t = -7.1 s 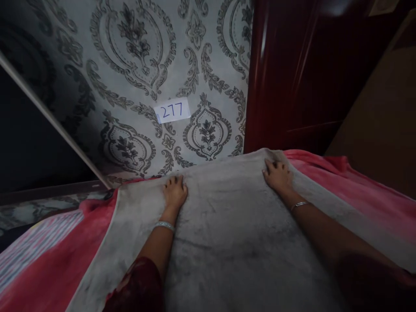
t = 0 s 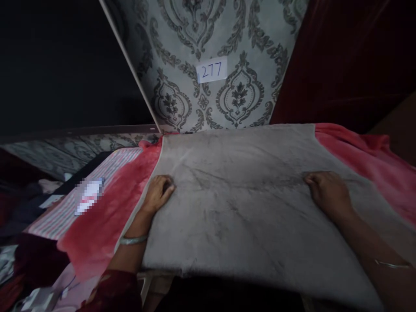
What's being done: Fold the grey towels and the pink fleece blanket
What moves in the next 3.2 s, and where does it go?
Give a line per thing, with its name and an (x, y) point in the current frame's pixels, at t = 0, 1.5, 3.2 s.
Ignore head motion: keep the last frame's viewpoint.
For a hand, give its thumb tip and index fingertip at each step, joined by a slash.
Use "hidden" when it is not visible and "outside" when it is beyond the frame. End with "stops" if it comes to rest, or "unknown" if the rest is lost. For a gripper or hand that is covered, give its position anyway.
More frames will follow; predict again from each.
grey towel: (244, 195) (242, 194) (231, 195)
left hand: (172, 186)/(172, 185) (168, 182)/(169, 184) (156, 182)/(154, 186)
right hand: (306, 179)/(305, 183) (300, 184)/(302, 184) (338, 189)/(324, 174)

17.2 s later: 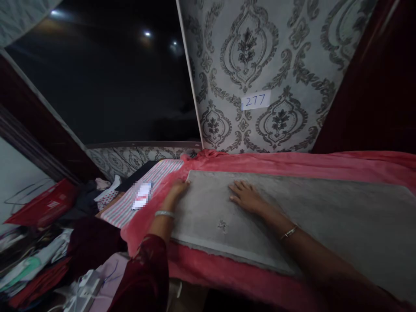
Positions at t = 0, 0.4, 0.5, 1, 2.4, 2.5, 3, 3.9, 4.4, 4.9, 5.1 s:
grey towel: (292, 221) (284, 214) (282, 212) (289, 215) stops
right hand: (230, 199)/(228, 188) (228, 202)/(225, 190) (228, 204)/(225, 191) (228, 203)/(225, 190) (209, 193)/(209, 183) (203, 205)/(201, 193) (190, 214)/(186, 203) (191, 235)/(186, 220) (192, 252)/(184, 231) (221, 227)/(213, 211) (239, 202)/(235, 189)

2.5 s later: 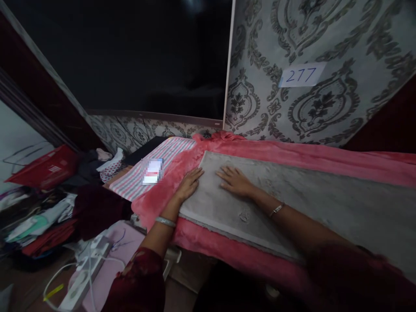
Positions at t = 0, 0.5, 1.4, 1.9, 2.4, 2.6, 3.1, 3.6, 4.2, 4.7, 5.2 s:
left hand: (198, 182)/(204, 172) (197, 181)/(202, 170) (199, 171)/(202, 167) (226, 170)/(220, 159) (226, 169)/(218, 157) (226, 168)/(219, 157) (226, 166)/(219, 156) (282, 179)/(283, 171) (289, 178)/(288, 171) (331, 188)/(331, 179) unknown
right hand: (218, 187)/(215, 175) (208, 195)/(202, 183) (210, 217)/(202, 201) (212, 233)/(201, 211) (245, 212)/(233, 195) (260, 189)/(254, 174) (295, 282)/(266, 244) (294, 208)/(286, 188) (357, 244)/(327, 213) (349, 250)/(329, 219) (382, 215)/(368, 192)

